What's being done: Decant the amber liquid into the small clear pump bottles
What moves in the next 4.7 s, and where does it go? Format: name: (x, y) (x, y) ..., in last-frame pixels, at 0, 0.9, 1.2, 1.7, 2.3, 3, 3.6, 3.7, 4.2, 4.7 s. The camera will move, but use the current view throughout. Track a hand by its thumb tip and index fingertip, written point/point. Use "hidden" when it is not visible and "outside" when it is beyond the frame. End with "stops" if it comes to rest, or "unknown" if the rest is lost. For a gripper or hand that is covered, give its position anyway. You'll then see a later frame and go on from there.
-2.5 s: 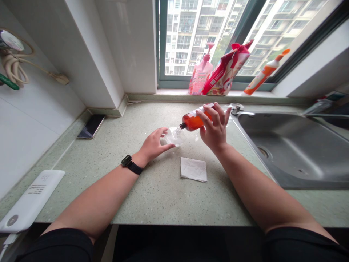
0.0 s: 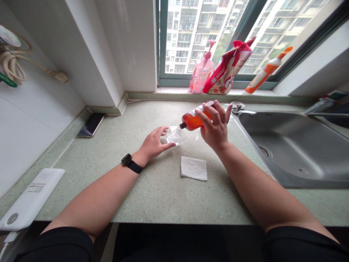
right hand: (204, 122)/(194, 110) (204, 124)/(194, 112) (203, 123)/(193, 111) (204, 122)/(192, 111) (205, 122)/(190, 112) (204, 121)/(189, 113) (203, 120)/(187, 114) (202, 119)/(186, 114) (201, 118)/(185, 115) (199, 118)/(183, 115)

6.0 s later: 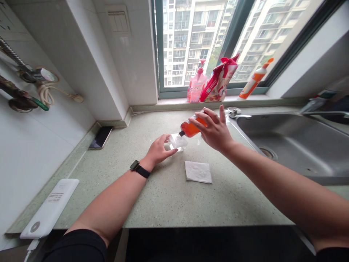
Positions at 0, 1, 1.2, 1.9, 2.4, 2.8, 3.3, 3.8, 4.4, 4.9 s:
amber bottle: (194, 125) (205, 123) (200, 124) (195, 126) stops
small clear square bottle: (177, 142) (177, 142) (178, 142) (178, 142) (177, 140) (177, 139) (178, 140) (181, 143) (185, 148) (186, 149)
white pump head with tube: hidden hidden hidden (213, 137) (217, 138) (217, 137) (219, 121) (202, 134) (202, 138) (193, 142)
left hand: (177, 150)/(172, 138) (177, 150)/(171, 137) (177, 150)/(171, 136) (176, 150)/(172, 136) (177, 149)/(170, 136) (177, 149)/(169, 136) (177, 150)/(170, 135) (180, 154)/(175, 137) (184, 158)/(181, 141) (185, 159)/(182, 141)
right hand: (202, 128)/(187, 121) (197, 130)/(204, 116) (192, 131)/(198, 119) (209, 126)/(211, 119) (217, 141)/(219, 138) (217, 140)/(220, 140) (218, 128)/(221, 124) (203, 137)/(202, 134) (198, 144)/(199, 136) (191, 149)/(190, 134)

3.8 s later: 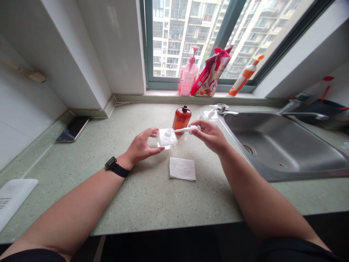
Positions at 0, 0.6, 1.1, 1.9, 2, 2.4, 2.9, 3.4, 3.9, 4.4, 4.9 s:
small clear square bottle: (166, 138) (169, 143) (170, 145) (170, 142) (171, 143) (171, 142) (171, 142) (169, 140) (170, 142) (173, 146) (172, 146)
white pump head with tube: (188, 129) (187, 133) (178, 137) (173, 134) (174, 136) (173, 135) (174, 136) (170, 133) (173, 136) (177, 139) (178, 139)
left hand: (164, 149)/(160, 131) (169, 154)/(166, 135) (169, 155)/(167, 136) (167, 153)/(164, 135) (168, 154)/(164, 136) (167, 153)/(164, 135) (167, 154)/(164, 135) (165, 151)/(162, 133) (166, 153)/(163, 134) (168, 156)/(169, 136) (170, 158)/(168, 138)
right hand: (189, 131)/(189, 129) (183, 139)/(185, 131) (175, 144)/(176, 128) (188, 136)/(184, 119) (185, 142)/(179, 123) (189, 137)/(185, 123) (190, 138)/(186, 123) (189, 135)/(186, 122) (183, 138)/(181, 126) (174, 148)/(170, 137) (173, 146)/(171, 140)

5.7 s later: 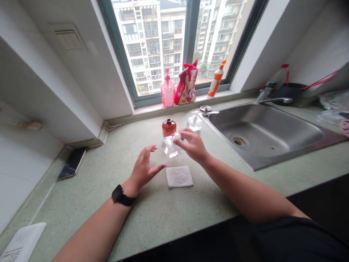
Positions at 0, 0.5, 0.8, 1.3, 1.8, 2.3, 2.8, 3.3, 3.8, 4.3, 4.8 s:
amber bottle: (169, 129) (169, 129) (169, 129) (169, 129) (169, 129) (169, 133) (158, 148) (156, 147) (157, 149) (160, 151) (161, 153)
small clear square bottle: (171, 147) (205, 131) (203, 133) (198, 137) stops
white pump head with tube: (176, 137) (208, 123) (205, 125) (202, 129) stops
small black cap: (182, 137) (182, 137) (182, 137) (182, 137) (182, 137) (182, 137) (182, 137) (181, 140) (175, 136) (173, 135) (170, 140)
left hand: (166, 165)/(156, 147) (159, 159)/(157, 149) (158, 159)/(158, 150) (159, 159)/(158, 150) (159, 159)/(159, 150) (159, 158)/(157, 147) (162, 161)/(153, 144) (160, 159)/(151, 144) (161, 160)/(153, 144) (162, 162)/(157, 145) (163, 166)/(159, 147)
right hand: (172, 141)/(172, 137) (203, 124)/(204, 124) (202, 127)/(202, 126) (212, 114)/(212, 117) (177, 137)/(180, 123) (168, 137)/(173, 120) (165, 152)/(163, 134) (183, 142)/(178, 140) (176, 136)/(175, 134) (175, 137)/(175, 132) (172, 142)/(169, 136)

